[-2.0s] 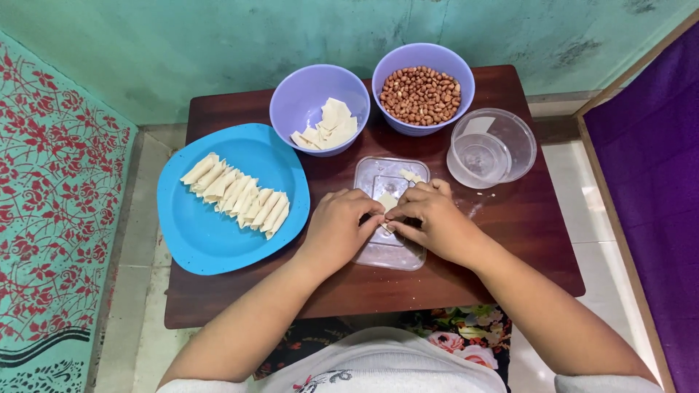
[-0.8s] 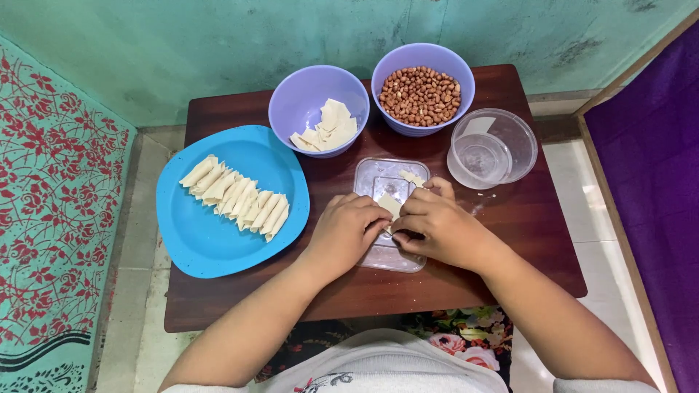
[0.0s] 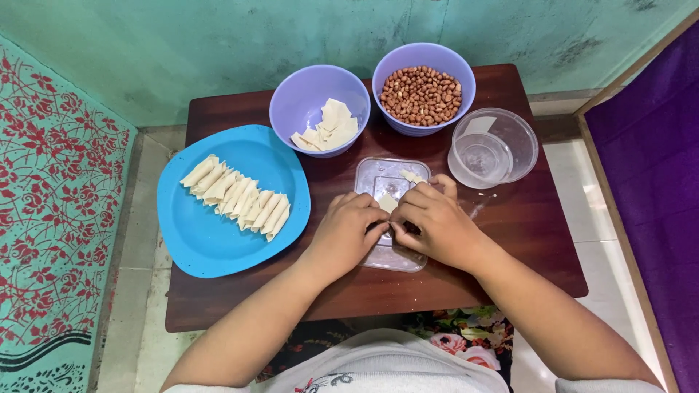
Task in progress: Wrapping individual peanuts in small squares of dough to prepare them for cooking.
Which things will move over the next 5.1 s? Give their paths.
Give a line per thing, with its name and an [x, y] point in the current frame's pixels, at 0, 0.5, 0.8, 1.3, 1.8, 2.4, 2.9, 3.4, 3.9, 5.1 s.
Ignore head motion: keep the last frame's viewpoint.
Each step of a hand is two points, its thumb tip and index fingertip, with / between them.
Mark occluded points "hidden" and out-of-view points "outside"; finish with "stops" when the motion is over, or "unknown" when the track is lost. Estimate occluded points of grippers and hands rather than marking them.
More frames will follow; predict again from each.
left hand: [384, 229]/[387, 222] [384, 225]/[383, 222] [384, 225]/[381, 220] [384, 225]/[383, 222] [385, 225]/[381, 222] [383, 226]/[381, 218] [386, 222]/[383, 218] [383, 222]/[381, 213] [385, 220]/[381, 210] [386, 213]/[379, 209]
right hand: [393, 224]/[404, 221] [398, 221]/[399, 215] [399, 222]/[399, 217] [396, 228]/[395, 214] [395, 223]/[396, 217] [396, 225]/[399, 217] [396, 223]/[397, 216] [395, 220]/[395, 213] [395, 218]/[396, 213] [395, 215]/[393, 206]

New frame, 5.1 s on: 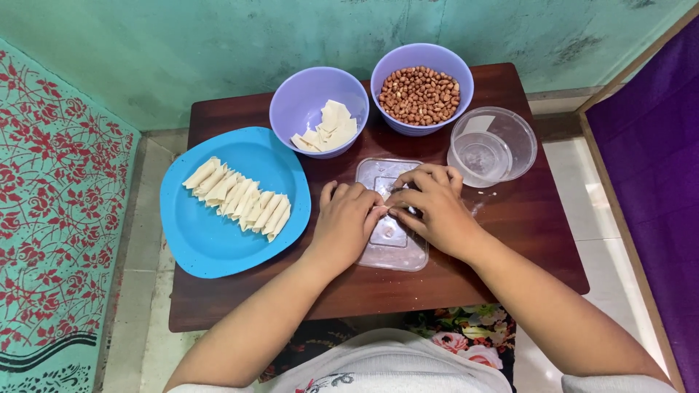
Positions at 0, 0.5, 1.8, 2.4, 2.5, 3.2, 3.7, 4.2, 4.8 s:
left hand: [385, 211]/[378, 208] [383, 212]/[381, 209] [382, 212]/[380, 208] [382, 212]/[379, 208] [382, 211]/[380, 207] [383, 202]/[380, 200] [383, 202]/[380, 196] [386, 207]/[384, 198] [393, 214]/[389, 196]

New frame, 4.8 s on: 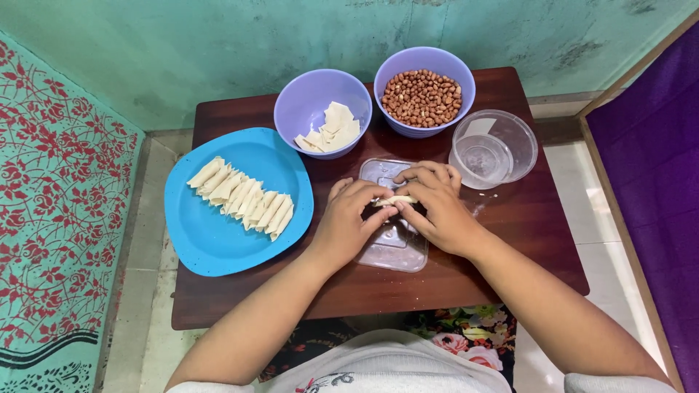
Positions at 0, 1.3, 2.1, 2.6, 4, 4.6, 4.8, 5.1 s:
dough wrapper rolled around peanuts: [394, 200] [390, 201] [388, 202] [379, 206] [239, 204] hidden hidden hidden
left hand: [396, 214]/[392, 197] [392, 207]/[381, 173] [395, 208]/[387, 174] [386, 214]/[382, 187] [241, 208]/[238, 203] [268, 164]/[261, 148] [323, 151]/[311, 139] [323, 151]/[312, 133]
right hand: [397, 206]/[397, 204] [392, 210]/[393, 192] [393, 207]/[394, 196] [387, 211]/[386, 200] [248, 195]/[247, 193] [321, 121]/[310, 117] [352, 131]/[345, 118] [340, 138]/[347, 125]

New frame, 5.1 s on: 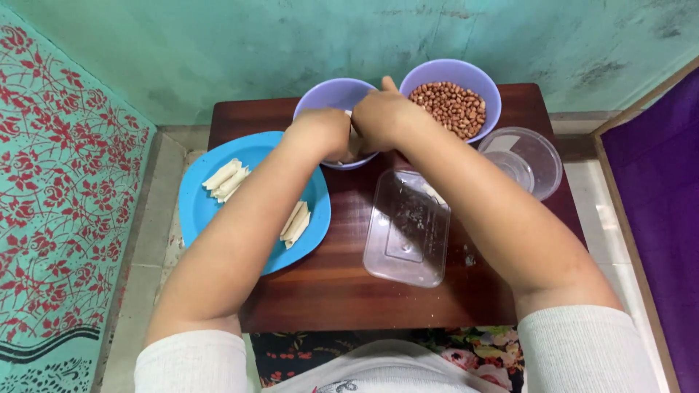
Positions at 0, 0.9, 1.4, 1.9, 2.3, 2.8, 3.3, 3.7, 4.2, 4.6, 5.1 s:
flat dough square: hidden [346, 114] [347, 115] [347, 116] [347, 116] [401, 189] [415, 236] [419, 208] [418, 212] [423, 200] [413, 203]
left hand: [346, 162]/[335, 143] [332, 125]/[335, 99] [338, 136]/[337, 127] [330, 137]/[339, 123] [335, 99]/[328, 69] [402, 201]/[393, 155] [404, 241]/[406, 212] [398, 218]/[394, 184] [404, 222]/[400, 197] [402, 217]/[401, 204] [400, 212]/[400, 215]
right hand: [365, 151]/[372, 138] [352, 112]/[343, 99] [370, 119]/[369, 116] [365, 115]/[366, 115] [359, 109]/[356, 104] [421, 190]/[416, 143] [420, 235]/[403, 207] [413, 226]/[417, 165] [414, 212]/[411, 171] [412, 215]/[414, 165] [428, 197]/[419, 167]

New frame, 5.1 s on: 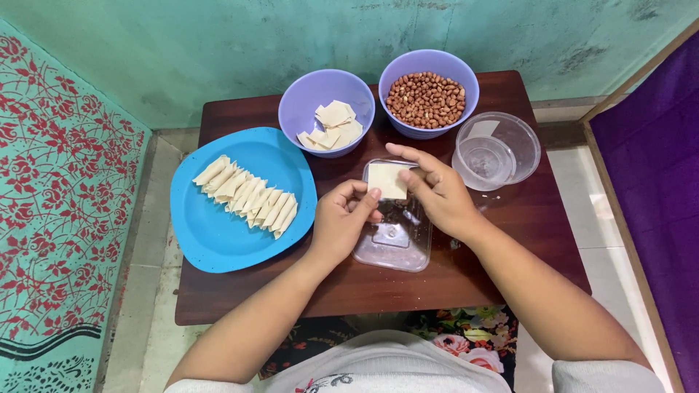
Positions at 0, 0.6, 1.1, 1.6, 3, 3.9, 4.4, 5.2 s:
flat dough square: [388, 181] [400, 193] [393, 189] [393, 187] [391, 205] [377, 183] [385, 183] [398, 199]
left hand: [377, 192]/[378, 196] [385, 202]/[387, 203] [380, 198]/[383, 200] [365, 186]/[380, 199] [389, 209]/[377, 172] [370, 188]/[364, 179] [383, 194]/[376, 179] [380, 207]/[382, 196]
right hand: [400, 173]/[390, 145] [388, 197]/[393, 149] [407, 166]/[396, 143] [389, 187]/[388, 142] [387, 196]/[389, 194] [384, 202]/[384, 190] [392, 187]/[392, 183] [396, 213]/[392, 199]

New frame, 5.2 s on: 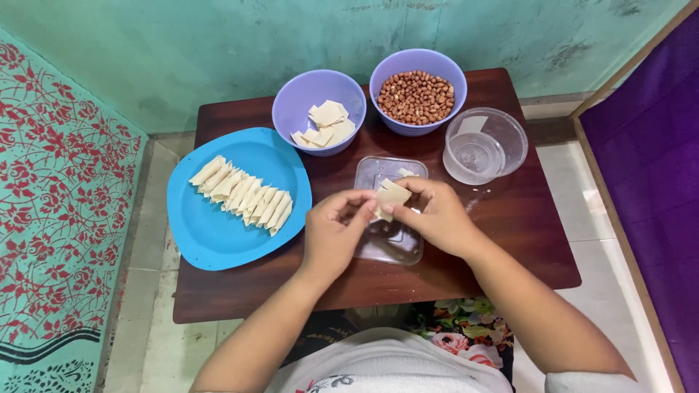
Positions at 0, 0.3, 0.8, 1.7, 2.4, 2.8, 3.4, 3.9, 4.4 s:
flat dough square: [391, 198] [391, 201] [386, 193] [383, 178] [383, 172] [382, 178] [384, 174] [379, 175] [384, 172]
left hand: [373, 205]/[375, 195] [375, 204]/[376, 194] [377, 196]/[376, 184] [373, 182]/[374, 169] [371, 178]/[371, 171] [372, 181]/[371, 173] [374, 185]/[371, 155] [369, 180]/[370, 170] [376, 185]/[374, 175]
right hand: [389, 211]/[385, 197] [385, 202]/[386, 198] [388, 192]/[382, 189] [385, 186]/[382, 176] [388, 179]/[381, 171] [387, 178]/[383, 172] [390, 184]/[392, 140] [387, 188]/[384, 175] [393, 181]/[389, 161]

